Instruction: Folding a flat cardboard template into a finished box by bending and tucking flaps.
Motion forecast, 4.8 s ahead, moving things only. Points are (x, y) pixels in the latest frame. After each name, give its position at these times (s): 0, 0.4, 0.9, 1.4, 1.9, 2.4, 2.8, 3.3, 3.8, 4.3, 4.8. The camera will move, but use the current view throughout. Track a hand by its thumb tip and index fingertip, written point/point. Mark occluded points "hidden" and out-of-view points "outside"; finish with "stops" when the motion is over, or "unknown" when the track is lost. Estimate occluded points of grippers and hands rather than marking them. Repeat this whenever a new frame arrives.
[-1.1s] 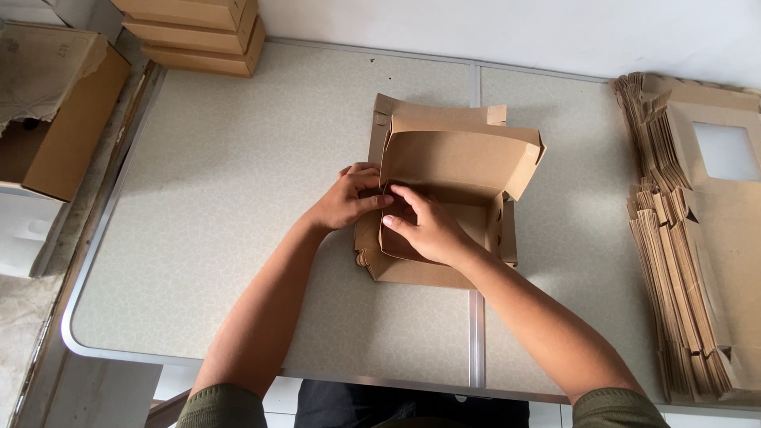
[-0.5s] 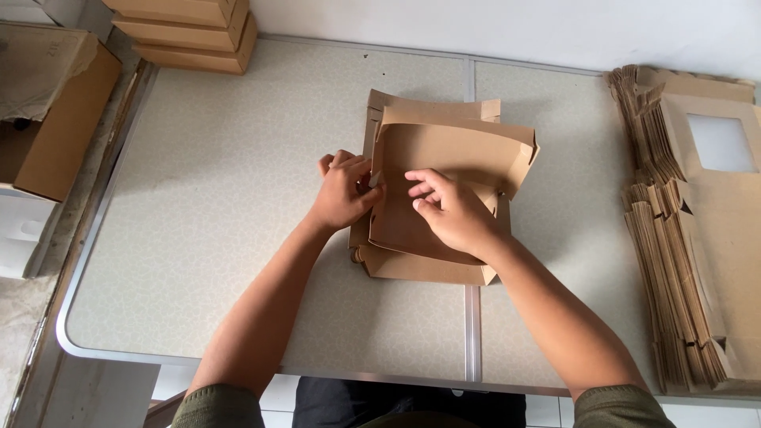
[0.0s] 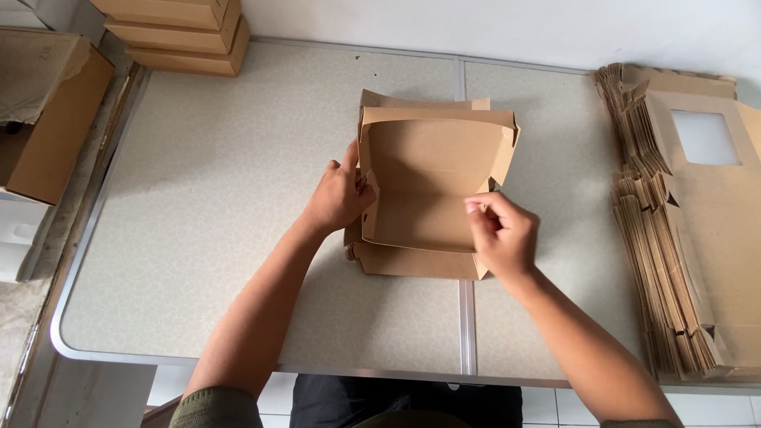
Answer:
brown cardboard box with hinged lid: (434, 182) (429, 181) (434, 183) (434, 179) (436, 197) (435, 206) (431, 205) (432, 201) (434, 194) (437, 189) (431, 188)
left hand: (368, 193)/(363, 144) (374, 194)/(368, 167) (367, 194)/(368, 158) (363, 177)/(369, 162) (365, 186)/(370, 180) (373, 265)/(377, 151) (385, 256)/(385, 166) (388, 239)/(382, 158) (390, 230)/(365, 146) (389, 216)/(363, 186) (388, 203)/(358, 164)
right hand: (472, 204)/(464, 204) (488, 194)/(497, 217) (487, 198)/(495, 213) (504, 177)/(496, 166) (487, 187)/(488, 181) (502, 230)/(477, 173) (472, 254)/(477, 177) (485, 235)/(475, 169) (493, 213)/(477, 165) (490, 211)/(477, 164) (480, 218)/(470, 170)

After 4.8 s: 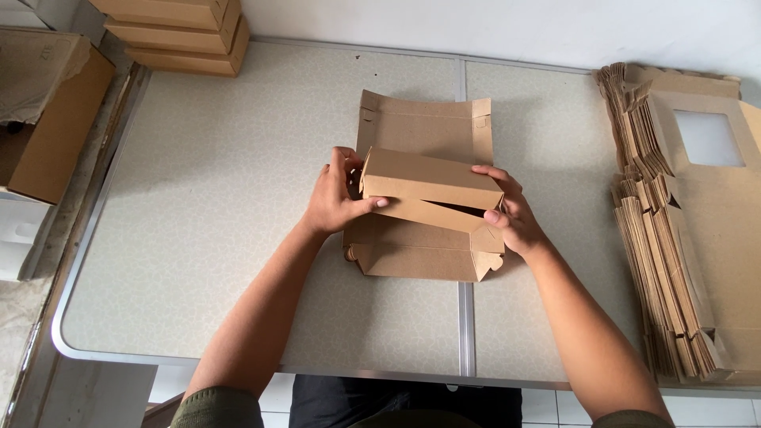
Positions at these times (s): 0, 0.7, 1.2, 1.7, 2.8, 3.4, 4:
brown cardboard box with hinged lid: (430, 189) (427, 188) (431, 189) (434, 194) (426, 200) (427, 192) (414, 185)
left hand: (388, 204)/(357, 164) (383, 198)/(379, 149) (388, 213)/(379, 153) (396, 212)/(389, 177) (390, 203)/(398, 158) (376, 183)/(359, 197) (352, 162)/(346, 183)
right hand: (480, 219)/(471, 171) (478, 215)/(474, 167) (460, 223)/(479, 176) (455, 226)/(475, 194) (462, 215)/(460, 172) (480, 193)/(491, 212) (455, 220)/(462, 202)

